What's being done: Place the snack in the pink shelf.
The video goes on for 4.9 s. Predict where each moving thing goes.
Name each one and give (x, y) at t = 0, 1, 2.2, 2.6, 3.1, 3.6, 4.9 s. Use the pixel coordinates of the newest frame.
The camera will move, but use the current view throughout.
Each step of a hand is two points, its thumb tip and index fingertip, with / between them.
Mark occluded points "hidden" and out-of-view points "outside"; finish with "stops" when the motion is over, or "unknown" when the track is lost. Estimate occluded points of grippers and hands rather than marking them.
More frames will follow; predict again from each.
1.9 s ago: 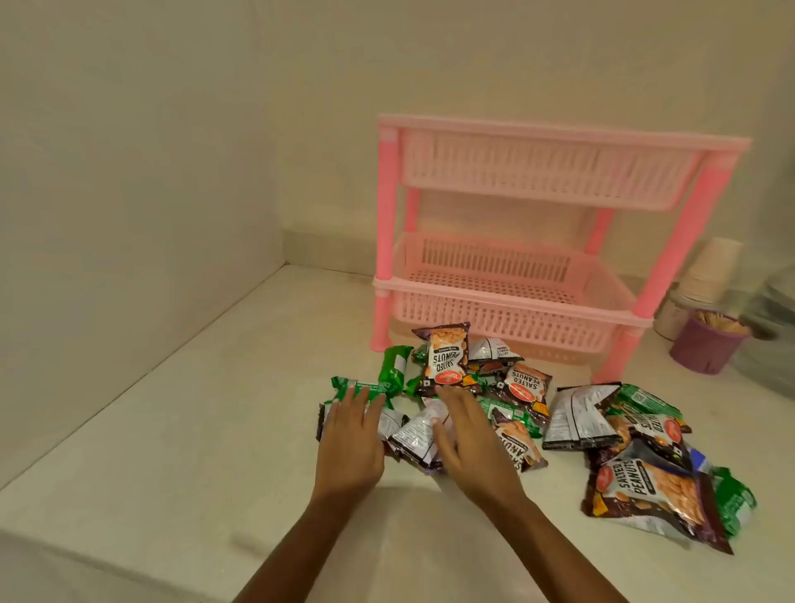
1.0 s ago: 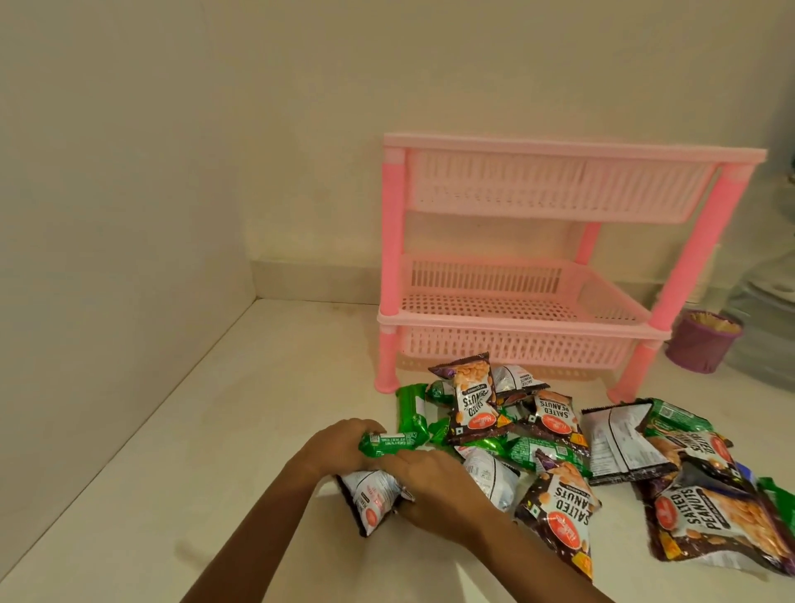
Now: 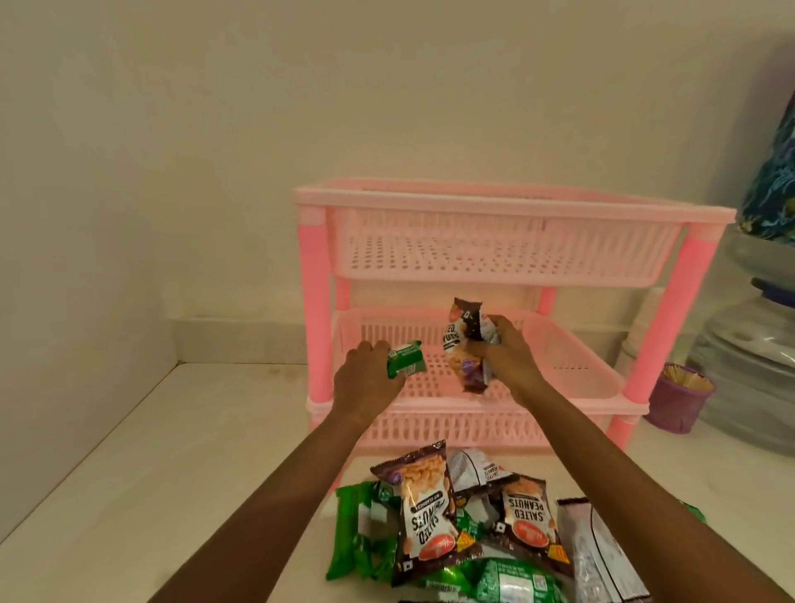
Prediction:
green biscuit packet: (404, 361) (374, 389) stops
salted peanuts packet: (468, 344) (428, 385) stops
bright green biscuit packet: (354, 531) (354, 531) (405, 438) (423, 356) (427, 362) (411, 364) (411, 364)
salted peanuts packet: (425, 510) (425, 510) (501, 347) (460, 386) (460, 385) (479, 379) (479, 379)
bright green biscuit packet: (450, 579) (450, 579) (450, 579) (450, 579) (450, 579) (450, 579) (454, 447)
green biscuit packet: (518, 583) (518, 583) (518, 583) (518, 583) (518, 583) (518, 583) (536, 439)
left hand: (400, 368)/(387, 347) (367, 517)/(363, 455) (416, 444)/(393, 388) (430, 364)/(411, 321) (430, 358)/(410, 321) (456, 401)/(454, 366) (470, 472)/(459, 427)
right hand: (464, 344)/(466, 325) (418, 474)/(426, 429) (484, 364)/(504, 319) (467, 374)/(480, 369) (480, 363)/(480, 371) (479, 414)/(472, 388) (532, 457)/(519, 408)

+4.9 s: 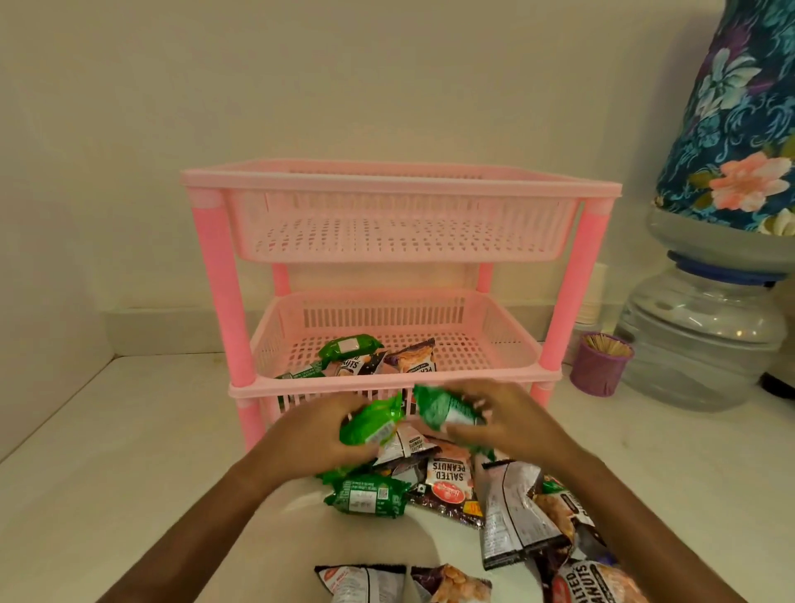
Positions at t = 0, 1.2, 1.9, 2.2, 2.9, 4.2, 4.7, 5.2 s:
bright green biscuit packet: (371, 421) (461, 333) (469, 330) stops
green biscuit packet: (447, 409) (460, 363) stops
silver-backed peanuts packet: (363, 584) (363, 584) (363, 584) (363, 584) outside (369, 353) (375, 351) (422, 335)
salted peanuts packet: (451, 586) (451, 586) (451, 586) (451, 586) outside (425, 319) (398, 331) (400, 332)
left hand: (383, 443)/(379, 403) (446, 308)/(431, 311) (431, 421)/(440, 381) (384, 522)/(382, 491) outside/(366, 545) (377, 340)/(352, 308) (383, 335)/(357, 302) (443, 357)/(426, 276)
right hand: (441, 425)/(434, 381) (481, 336)/(480, 345) (471, 394)/(463, 369) (443, 501)/(441, 470) outside/(439, 546) (412, 315)/(431, 294) (393, 311)/(392, 309) (403, 341)/(401, 306)

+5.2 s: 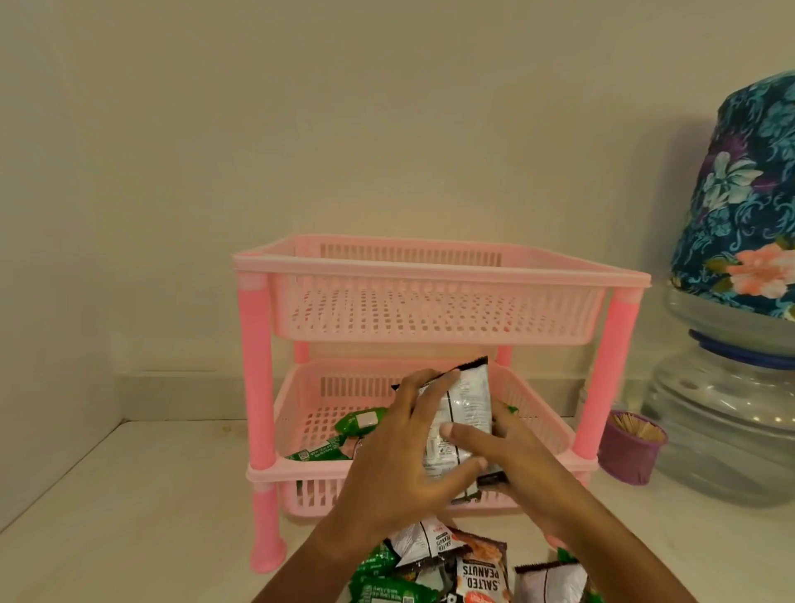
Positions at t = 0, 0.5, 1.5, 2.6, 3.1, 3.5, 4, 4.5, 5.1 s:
silver-backed peanuts packet: (457, 423) (427, 191) (330, 304) stops
green biscuit packet: (376, 562) (376, 562) (376, 562) (375, 525) (390, 230) (369, 248) hidden hidden hidden
green biscuit packet: (397, 592) (397, 592) (397, 592) (410, 582) (460, 297) (441, 215) (428, 293) (405, 293) (405, 293)
left hand: (487, 456)/(466, 365) (317, 282)/(298, 244) (327, 425)/(324, 362) (374, 544)/(380, 490) (385, 251)/(373, 198) (371, 233)/(353, 210) (321, 243)/(321, 239) (334, 193)/(338, 196) (413, 419)/(425, 388)
right hand: (445, 436)/(437, 393) (412, 215)/(433, 156) (360, 347)/(345, 326) outside/(391, 545) (447, 336)/(467, 275) (432, 220)/(447, 197) (409, 284)/(420, 290) (418, 227)/(420, 226) (458, 424)/(455, 421)

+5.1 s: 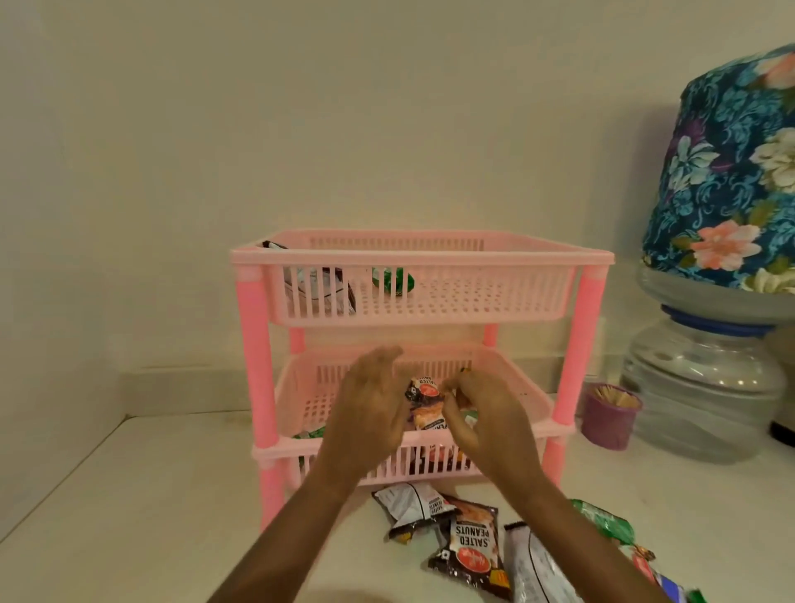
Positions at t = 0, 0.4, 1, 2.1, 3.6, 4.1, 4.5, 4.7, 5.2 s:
silver-backed peanuts packet: (414, 506) (414, 506) (408, 507) (422, 190) (364, 290) (366, 290) (369, 290) (369, 290) hidden
salted peanuts packet: (471, 545) (471, 545) (447, 543) (564, 203) (412, 290) stops
left hand: (404, 393)/(414, 365) (420, 524)/(433, 483) (395, 527)/(406, 479) (390, 168)/(395, 159) (383, 250)/(379, 260) (387, 253)/(382, 247) (473, 427)/(462, 376) (523, 508)/(513, 455) (656, 576)/(659, 530)
right hand: (445, 395)/(442, 393) (436, 523)/(455, 484) (428, 553)/(445, 508) (554, 216)/(553, 172) (437, 247)/(429, 234) (477, 295)/(466, 257) (537, 433)/(525, 420) (625, 539)/(606, 525) outside

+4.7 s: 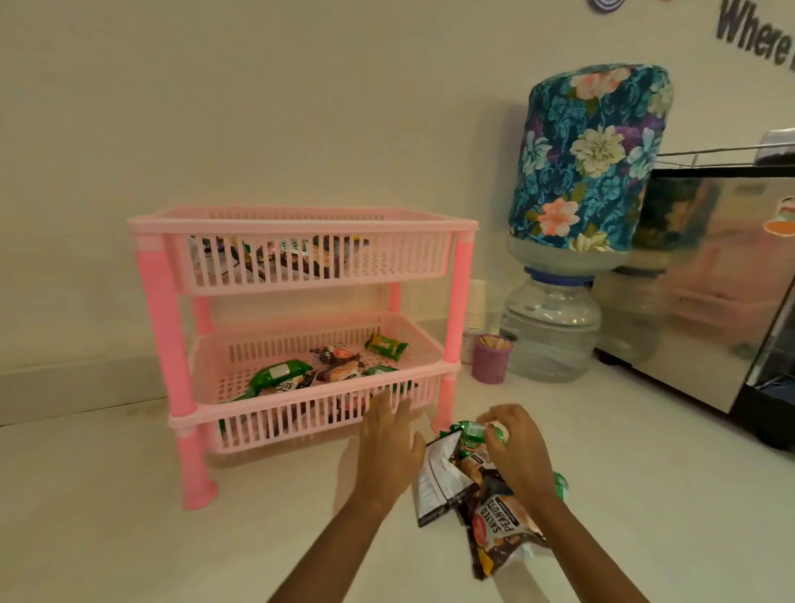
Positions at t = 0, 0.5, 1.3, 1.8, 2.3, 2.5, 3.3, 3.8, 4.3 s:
blue snack packet: (527, 467) (527, 467) (525, 415) (524, 383) (478, 228) (446, 167) (376, 259) stops
green biscuit packet: (560, 486) (557, 484) (552, 475) (554, 386) (509, 236) (484, 191) (406, 224) (423, 247) (423, 247)
left hand: (419, 423)/(410, 386) (512, 453)/(515, 424) (531, 455)/(507, 446) (539, 375)/(523, 353) (489, 217)/(469, 189) (448, 149)/(426, 128) (364, 228)/(355, 236) (365, 195)/(355, 229) (411, 331)/(394, 289)
right hand: (491, 431)/(479, 425) (546, 486)/(558, 467) (542, 465)/(541, 449) (544, 377)/(543, 358) (496, 224)/(499, 204) (470, 181)/(476, 159) (394, 224)/(400, 218) (417, 183)/(406, 187) (441, 300)/(427, 278)

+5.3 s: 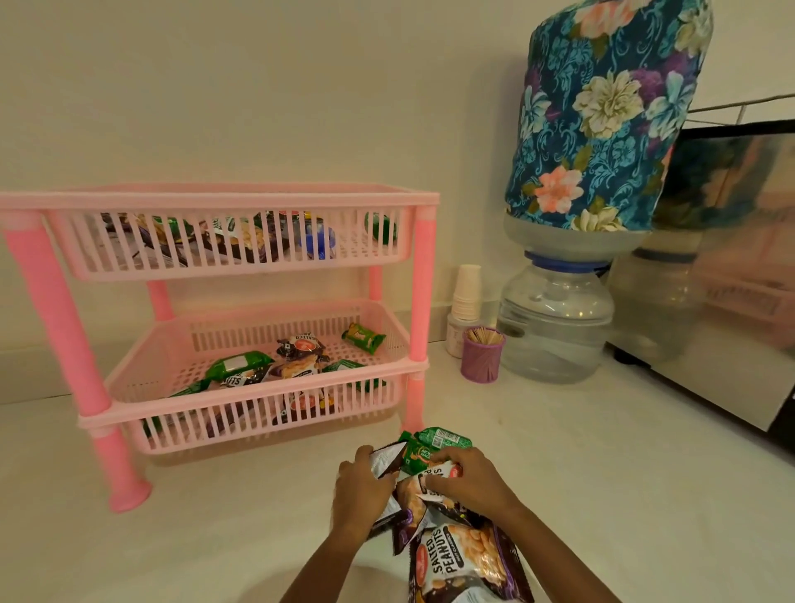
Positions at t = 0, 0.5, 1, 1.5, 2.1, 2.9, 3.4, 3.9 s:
silver-backed peanuts packet: (386, 482) (384, 344) (344, 85) (307, 131) (323, 123) (354, 252) (342, 316) (334, 332)
salted peanuts packet: (431, 490) (427, 444) (430, 169) (367, 167) (344, 229) stops
left hand: (392, 473)/(375, 448) (391, 340)/(378, 298) (346, 80)/(327, 46) (307, 119)/(283, 98) (326, 113)/(313, 85) (352, 251)/(351, 208) (309, 346)/(300, 319) (313, 362)/(297, 334)
right hand: (422, 479)/(427, 457) (424, 422)/(422, 408) (434, 156)/(433, 136) (370, 147)/(369, 140) (353, 182)/(362, 188) (347, 268)/(359, 210) (345, 330)/(348, 286) (326, 362)/(329, 358)

